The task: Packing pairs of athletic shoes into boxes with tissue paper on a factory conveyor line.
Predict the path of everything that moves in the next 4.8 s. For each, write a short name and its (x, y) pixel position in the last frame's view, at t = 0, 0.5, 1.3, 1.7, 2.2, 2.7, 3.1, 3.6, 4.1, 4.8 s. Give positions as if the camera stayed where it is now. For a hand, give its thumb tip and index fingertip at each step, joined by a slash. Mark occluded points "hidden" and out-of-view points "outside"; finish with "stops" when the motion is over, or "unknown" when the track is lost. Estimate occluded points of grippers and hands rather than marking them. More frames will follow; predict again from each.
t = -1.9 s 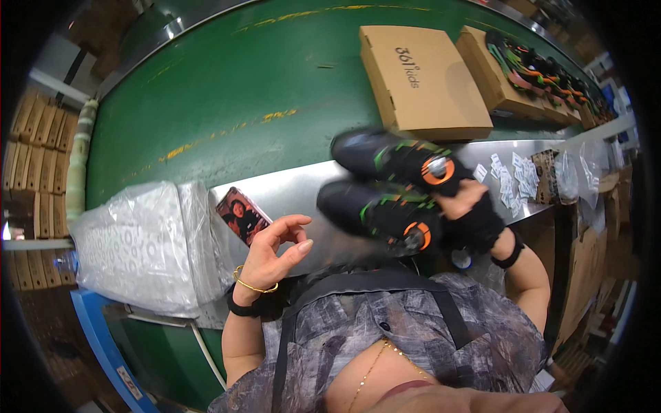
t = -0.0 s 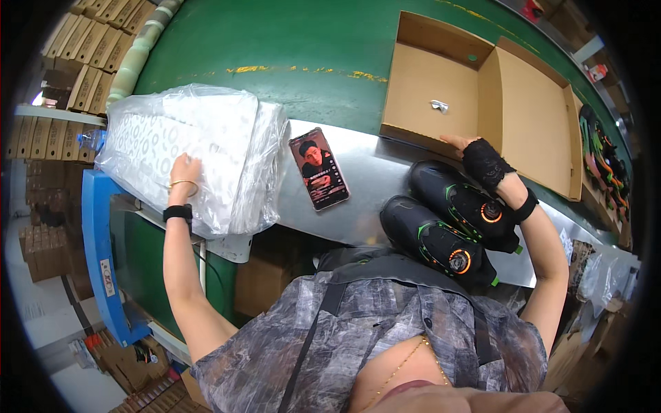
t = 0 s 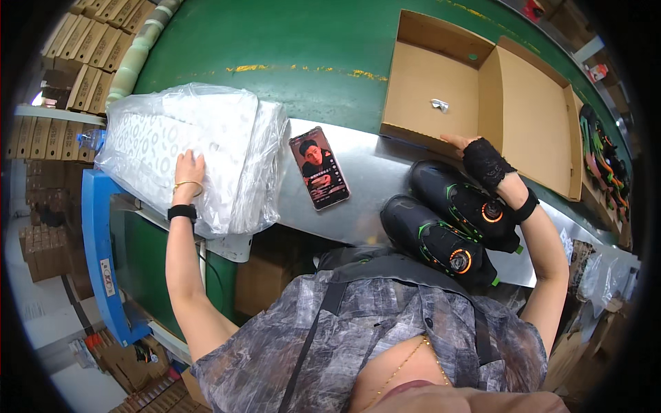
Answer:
brown cardboard shoebox: (439, 93) (437, 91) (439, 84) (446, 112) (446, 112) (446, 112) (446, 112) (446, 112) (446, 112) (461, 94)
white patterned tissue sheet: (170, 139) (173, 134) (196, 80) (383, 66) (403, 56) (445, 66) (432, 69) (479, 68) (489, 87) (471, 61)
white patterned tissue sheet: hidden hidden hidden hidden hidden hidden (166, 96) (235, 49) stops
left hand: (202, 157)/(191, 150) (215, 141)/(211, 135) (144, 45)/(154, 38) outside (450, 101)/(441, 64) (448, 12)/(478, 6) (196, 103)/(189, 101) (320, 44)/(310, 59) (315, 56)/(298, 78) (337, 70)/(342, 76)
right hand: (459, 151)/(445, 137) (457, 145)/(440, 130) (450, 137)/(439, 120) (416, 141)/(409, 91) (444, 88)/(443, 76) (492, 36)/(488, 42) (593, 138)/(588, 139) (591, 173)/(583, 182) (595, 196)/(603, 213) (490, 237)/(497, 238)

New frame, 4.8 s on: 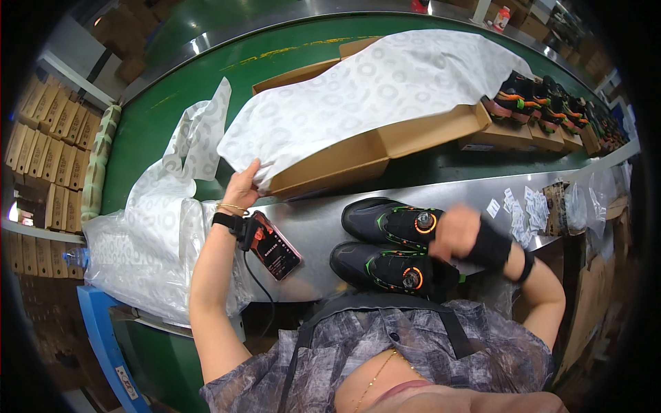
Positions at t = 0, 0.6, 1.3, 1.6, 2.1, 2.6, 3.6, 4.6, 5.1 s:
black sneaker with green and orange trim: (398, 223) (398, 223) (398, 223) (398, 223) (413, 224) (356, 133) hidden hidden hidden
black sneaker with green and orange trim: (393, 268) (332, 182) (307, 167) hidden hidden hidden hidden hidden hidden
black sneaker with green and orange trim: hidden hidden (478, 76) (478, 76) (478, 76) (478, 76) (478, 76) (478, 76) (455, 88)
black sneaker with green and orange trim: hidden hidden (508, 83) (508, 83) (508, 83) (508, 83) (508, 83) (508, 83) (478, 80)
brown cardboard shoebox: (325, 155) (309, 119) (309, 119) (309, 119) (309, 119) (309, 119) (364, 113) (179, 195) (154, 356)
white patterned tissue sheet: (367, 95) (352, 84) (351, 84) (364, 99) (358, 103) (358, 103) hidden hidden hidden
left hand: (258, 159)/(265, 161) (238, 156)/(235, 164) (301, 92)/(311, 101) (342, 159)/(327, 143) (372, 242)/(375, 189) (331, 206)/(327, 183) (305, 119)/(311, 135) (144, 279)/(154, 263) (154, 290)/(134, 289)
right hand: (440, 245)/(449, 242) (403, 231)/(396, 201) (328, 160)/(333, 147) (413, 134)/(418, 119) (456, 220)/(451, 222) (426, 149)/(412, 163) (421, 154)/(408, 135) (484, 109)/(488, 87) (480, 101)/(484, 86)

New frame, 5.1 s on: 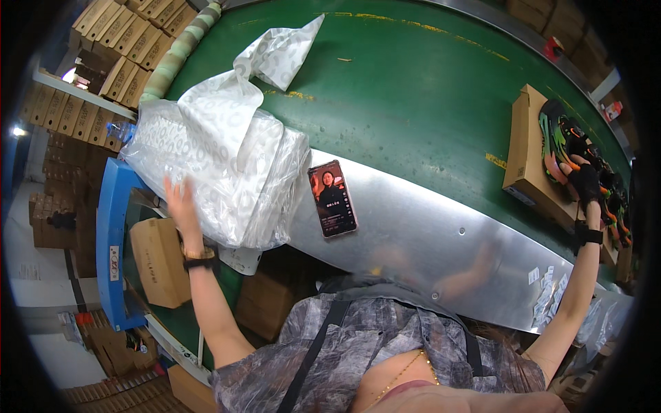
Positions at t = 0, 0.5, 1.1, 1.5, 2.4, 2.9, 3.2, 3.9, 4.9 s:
black sneaker with green and orange trim: (556, 142) (553, 143) (422, 249) (422, 259) stops
black sneaker with green and orange trim: (576, 148) (577, 155) (451, 214) (450, 225) stops
brown cardboard shoebox: (537, 155) (537, 155) (537, 155) (536, 148) (467, 136) (486, 145) (425, 122) stops
white patterned tissue sheet: (236, 91) (249, 85) (316, 74) (370, 68) (368, 71) (406, 76) (375, 58) (424, 91) (459, 127)
left hand: (189, 187)/(168, 179) (209, 127)/(206, 137) (344, 99)/(339, 92) (409, 115)/(398, 114) (403, 126)/(398, 121) (423, 139)/(425, 130) (364, 97)/(363, 88) (505, 141)/(492, 128) (355, 95)/(342, 118)
right hand: (566, 166)/(575, 155) (562, 191)/(574, 184) (464, 287)/(470, 277) (503, 177)/(518, 152) (541, 228)/(540, 223) (558, 234)/(556, 231) (528, 222)/(516, 216) (510, 181)/(503, 157) (519, 189)/(527, 164)

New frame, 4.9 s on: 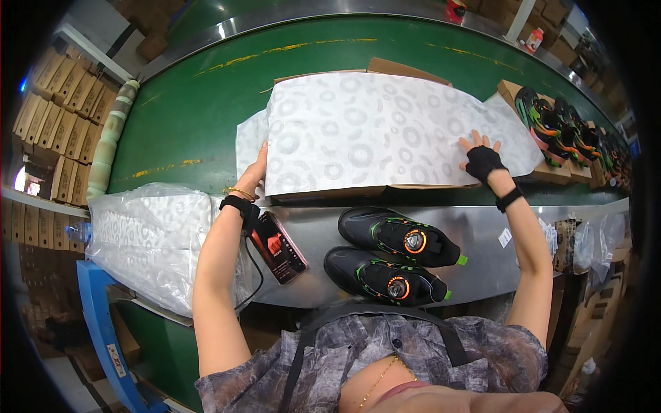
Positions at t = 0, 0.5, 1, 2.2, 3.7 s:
black sneaker with green and orange trim: (384, 277) (377, 278) (392, 136) (318, 152) (316, 168)
white patterned tissue sheet: (377, 132) (389, 121) (370, 127) (387, 108) (375, 111)
left hand: (266, 143)/(265, 167) (323, 142)/(334, 164) (259, 155)/(257, 171) (303, 81)/(306, 79) (303, 88)/(317, 93)
right hand: (460, 165)/(459, 138) (423, 300)/(427, 294) (422, 200)/(419, 180) (310, 158)/(325, 159) (367, 142)/(381, 102)

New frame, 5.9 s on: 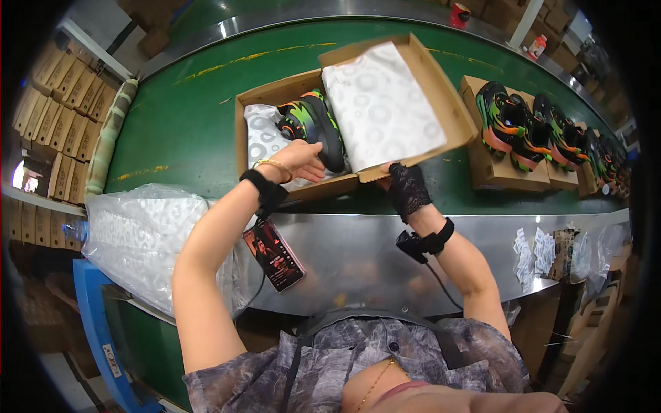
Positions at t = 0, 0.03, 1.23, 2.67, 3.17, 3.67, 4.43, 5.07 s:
black sneaker with green and orange trim: (500, 119) (500, 119) (494, 114) (406, 270) stops
black sneaker with green and orange trim: (529, 132) (529, 132) (528, 120) (443, 250) stops
brown cardboard shoebox: (294, 139) (297, 140) (195, 163) hidden hidden hidden hidden hidden
left hand: (320, 143)/(320, 156) (320, 143)/(320, 153) (143, 229)/(165, 207) outside unknown
right hand: (385, 165)/(384, 163) (387, 164)/(390, 161) (508, 117)/(523, 103) (424, 240)/(457, 176) (398, 221)/(419, 183) (394, 225)/(409, 191) (416, 224)/(423, 198) unknown

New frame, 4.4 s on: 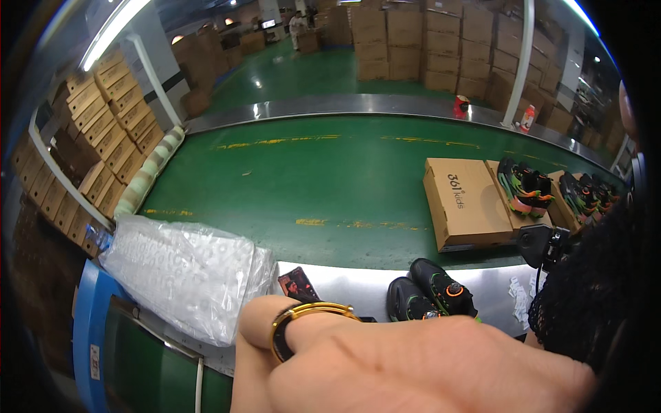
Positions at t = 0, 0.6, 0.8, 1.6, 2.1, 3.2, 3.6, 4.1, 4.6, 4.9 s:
brown cardboard shoebox: (465, 203) (465, 203) (465, 203) (370, 208) (408, 214) (377, 220) (373, 221) (373, 217) (365, 230) (365, 230)
white patterned tissue sheet: hidden hidden hidden hidden hidden (183, 264) (183, 263) (169, 269) (282, 215) (361, 211)
small white desiccant packet: hidden hidden hidden hidden hidden (438, 213) (370, 215) (370, 215) (370, 215) hidden
right hand: (417, 267)/(422, 249) (557, 202)/(560, 174) (515, 189)/(519, 147) (473, 200)/(474, 197) (515, 246)/(510, 246) (445, 236)/(448, 210) (393, 260)/(376, 252) (387, 256)/(371, 247) (378, 202)/(373, 191) (494, 189)/(499, 185)

